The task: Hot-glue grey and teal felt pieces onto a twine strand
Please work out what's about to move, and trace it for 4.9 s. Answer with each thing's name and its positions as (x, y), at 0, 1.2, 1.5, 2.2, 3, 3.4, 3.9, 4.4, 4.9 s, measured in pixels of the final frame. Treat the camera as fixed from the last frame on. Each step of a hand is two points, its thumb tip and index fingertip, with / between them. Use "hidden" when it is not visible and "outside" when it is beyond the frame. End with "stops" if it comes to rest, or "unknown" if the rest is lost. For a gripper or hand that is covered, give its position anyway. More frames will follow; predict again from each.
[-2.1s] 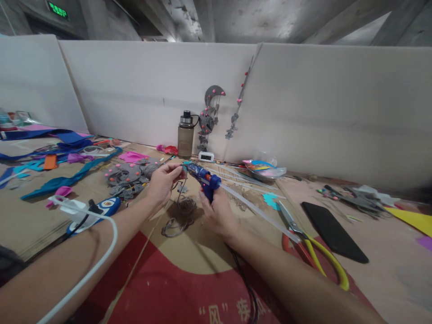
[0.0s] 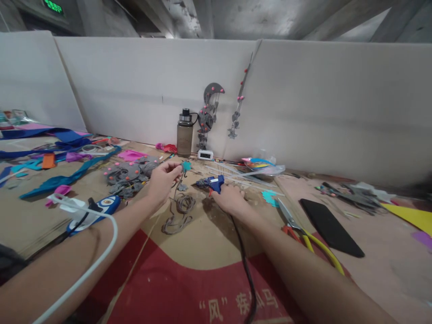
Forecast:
small teal felt piece: (187, 166) (200, 174) (202, 175) (203, 176) (200, 177) (201, 183) stops
twine strand with grey felt: (181, 198) (186, 209) stops
left hand: (184, 166)/(181, 167) (202, 175)/(197, 175) (201, 176)/(200, 176) (203, 178)/(201, 177) (199, 177)/(198, 179) (198, 184)/(201, 184) (199, 183)/(199, 184) (199, 185)/(201, 185) (199, 185)/(200, 187)

